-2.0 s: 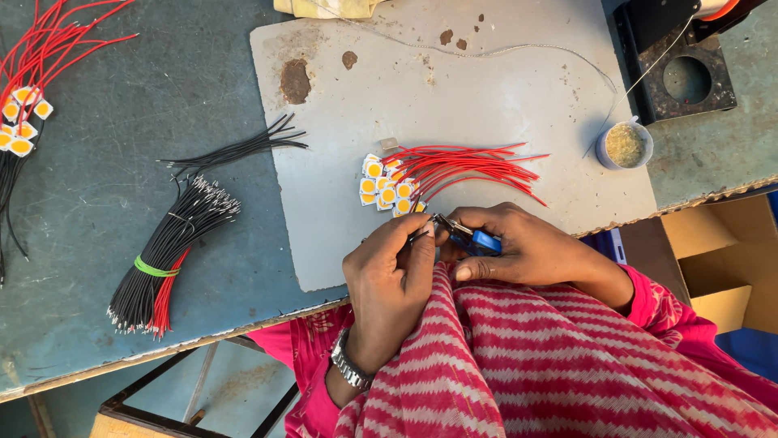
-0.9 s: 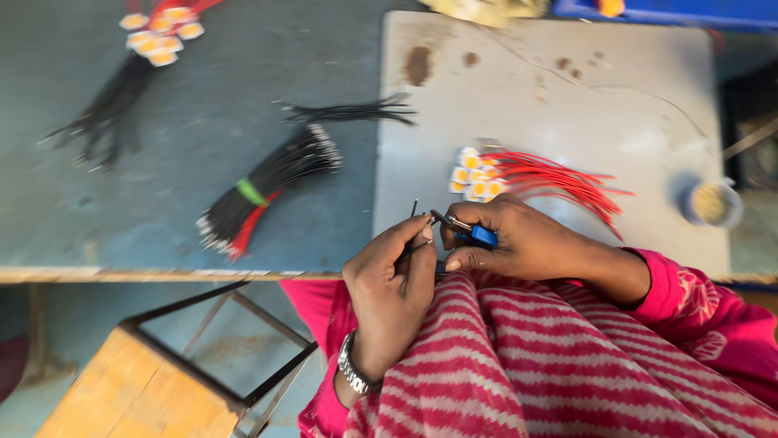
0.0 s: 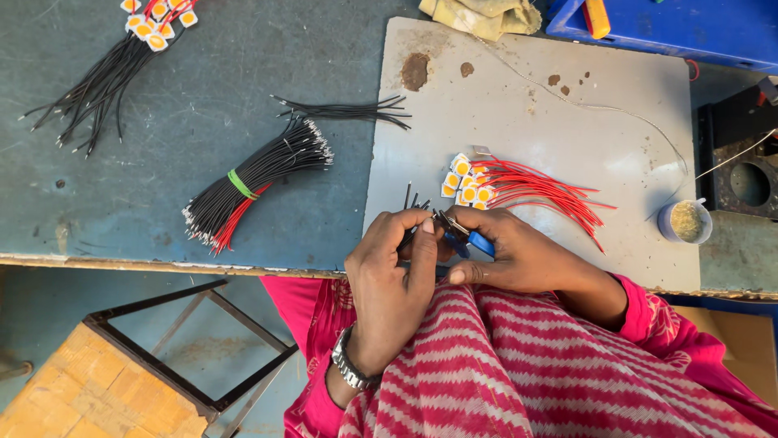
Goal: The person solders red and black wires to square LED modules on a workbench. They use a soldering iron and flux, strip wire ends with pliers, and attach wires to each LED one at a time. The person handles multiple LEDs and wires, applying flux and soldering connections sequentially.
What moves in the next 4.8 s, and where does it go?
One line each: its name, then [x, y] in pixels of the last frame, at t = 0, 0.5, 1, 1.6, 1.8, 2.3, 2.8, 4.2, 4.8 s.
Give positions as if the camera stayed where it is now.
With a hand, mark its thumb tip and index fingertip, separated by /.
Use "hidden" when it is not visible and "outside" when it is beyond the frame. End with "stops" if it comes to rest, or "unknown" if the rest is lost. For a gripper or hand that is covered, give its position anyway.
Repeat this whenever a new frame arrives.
blue-handled cutting pliers: [468, 237] [457, 229] [447, 224] [427, 215] [416, 148] [549, 78] [564, 102] stops
small bunch of black wires: [411, 226] [391, 231] [378, 225] [354, 217] [328, 214] [352, 208] [480, 182] [478, 195] [528, 251]
left hand: [428, 223]/[427, 218] [409, 225]/[410, 219] [396, 218]/[396, 212] [370, 211]/[369, 206] [342, 210]/[340, 205] [354, 214]/[371, 207] [481, 187]/[482, 203] [470, 204]/[477, 189] [514, 253]/[514, 242]
right hand: [450, 281]/[438, 239] [440, 283]/[429, 238] [428, 278]/[423, 235] [404, 259]/[411, 228] [393, 179]/[396, 164] [528, 89]/[546, 61] [486, 188]/[471, 174] [496, 200]/[489, 154] [530, 255]/[513, 246]

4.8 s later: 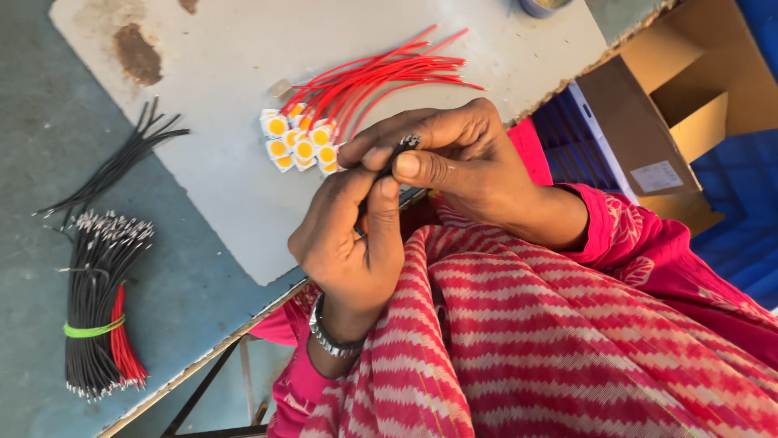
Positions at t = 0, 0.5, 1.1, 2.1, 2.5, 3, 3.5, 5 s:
small bunch of black wires: [395, 158] [336, 233] [338, 218] [313, 227] [317, 220] [360, 219] [390, 198] [421, 151]
small blue flux cup: [546, 5] [546, 5] [546, 5] [546, 5] [546, 5] [546, 5] [546, 5] [455, 103]
left hand: [384, 172]/[377, 159] [343, 245]/[336, 238] [344, 220]/[335, 220] [312, 222]/[290, 206] [323, 207]/[302, 193] [370, 220]/[352, 201] [388, 199]/[386, 189] [429, 149]/[411, 190]
right hand: [397, 166]/[377, 166] [353, 241]/[353, 240] [359, 218]/[339, 219] [357, 239]/[332, 242] [338, 231]/[318, 231] [397, 225]/[376, 226] [483, 95]/[501, 32] [453, 147]/[538, 45]

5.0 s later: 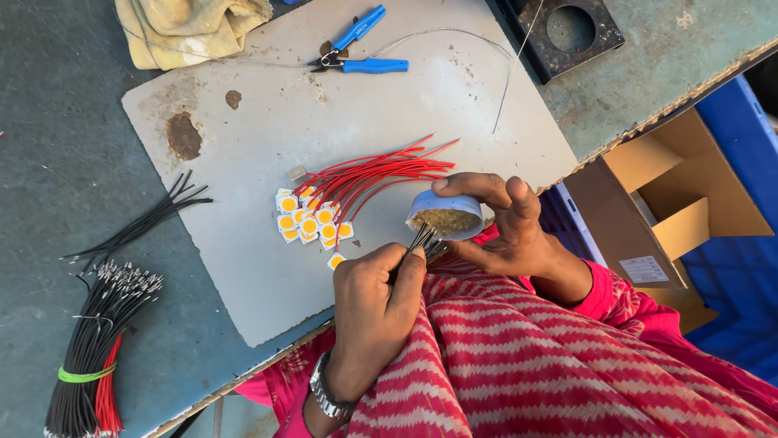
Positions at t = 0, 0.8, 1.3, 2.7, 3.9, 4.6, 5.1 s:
small bunch of black wires: [413, 249] [419, 245] [416, 243] [413, 238] [409, 241] [409, 238] [400, 238]
small blue flux cup: [445, 215] [443, 212] [444, 206] [452, 201] [434, 208] [436, 201] [436, 196]
left hand: [420, 249]/[401, 283] [420, 246]/[406, 275] [418, 244]/[405, 273] [408, 241]/[411, 268] [415, 241]/[395, 262] [413, 240]/[396, 261] [408, 237]/[395, 253]
right hand: [445, 243]/[514, 185] [448, 235]/[510, 184] [446, 229]/[507, 177] [451, 223]/[511, 178] [434, 238]/[521, 175] [438, 229]/[520, 166] [436, 226]/[522, 161]

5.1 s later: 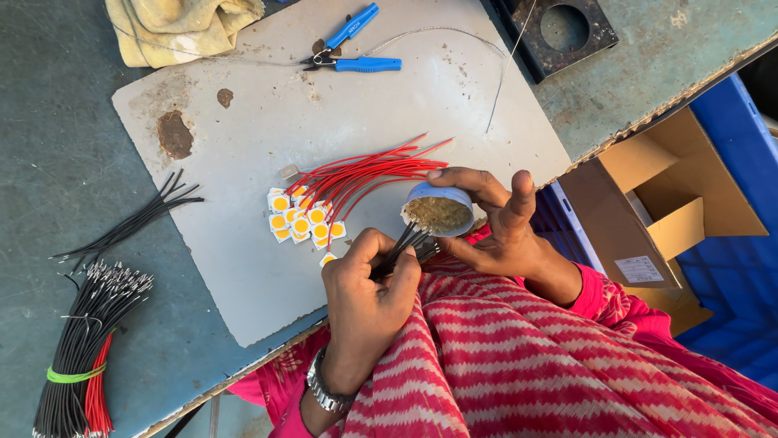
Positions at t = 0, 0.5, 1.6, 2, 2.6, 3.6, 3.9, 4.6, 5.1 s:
left hand: [409, 250]/[395, 266] [409, 247]/[392, 263] [417, 245]/[398, 261] [416, 251]/[397, 265] [408, 239]/[399, 249] [398, 251]/[383, 268] [400, 250]/[385, 267] [414, 246]/[406, 256] [410, 247]/[400, 265]

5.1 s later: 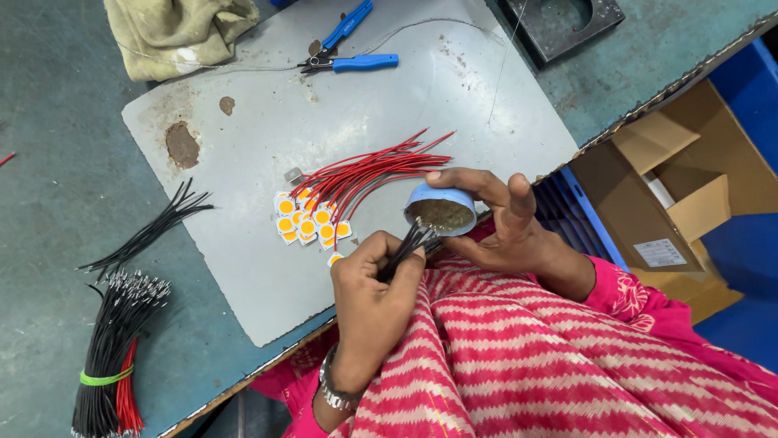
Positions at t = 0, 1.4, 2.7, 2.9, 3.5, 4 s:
small bunch of black wires: [406, 249] [397, 246] [366, 256] [218, 289] [264, 289] [281, 292]
small blue flux cup: [440, 211] [441, 219] [444, 205] [497, 112] [475, 60] [475, 60]
left hand: [416, 253]/[407, 271] [413, 249]/[398, 263] [379, 253]/[370, 254] [238, 271]/[227, 289] [273, 265]/[271, 282] [297, 266]/[289, 268]
right hand: [437, 238]/[519, 179] [438, 248]/[522, 166] [446, 230]/[525, 143] [481, 149]/[576, 48] [582, 4]/outside outside

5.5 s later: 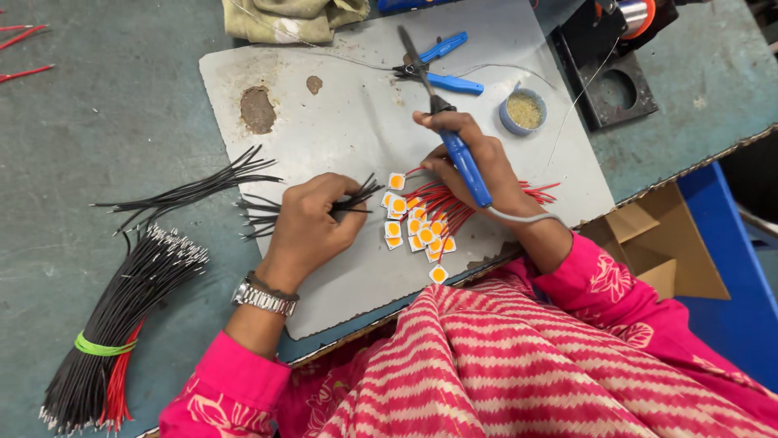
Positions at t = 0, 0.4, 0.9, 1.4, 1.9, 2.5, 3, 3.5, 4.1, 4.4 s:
small bunch of black wires: [319, 209] [326, 199] [326, 210] [324, 211] [325, 212] [325, 213] [323, 214] [329, 219] [334, 218] [323, 224]
blue soldering iron: [450, 134] [436, 134] [437, 147] [554, 159] [524, 178] [511, 192] [521, 192] [508, 196] [534, 194] [559, 193]
square LED module with red wire: [396, 181] [393, 181] [391, 191] [391, 195] [391, 195] [392, 198] [390, 199] [391, 199] [396, 197] [386, 200]
left hand: [359, 204]/[359, 190] [372, 206]/[377, 182] [370, 226]/[374, 198] [373, 222]/[374, 202] [372, 221]/[370, 210] [373, 228]/[372, 212] [370, 228]/[371, 213] [369, 229]/[373, 218] [371, 226]/[374, 219] [364, 237]/[368, 214]
right hand: [433, 163]/[434, 125] [418, 158]/[417, 124] [421, 168]/[418, 137] [548, 152]/[530, 144] [492, 178]/[491, 180] [473, 189]/[475, 190] [486, 188]/[487, 189] [472, 191]/[475, 193] [499, 188]/[501, 188] [544, 187]/[539, 182]

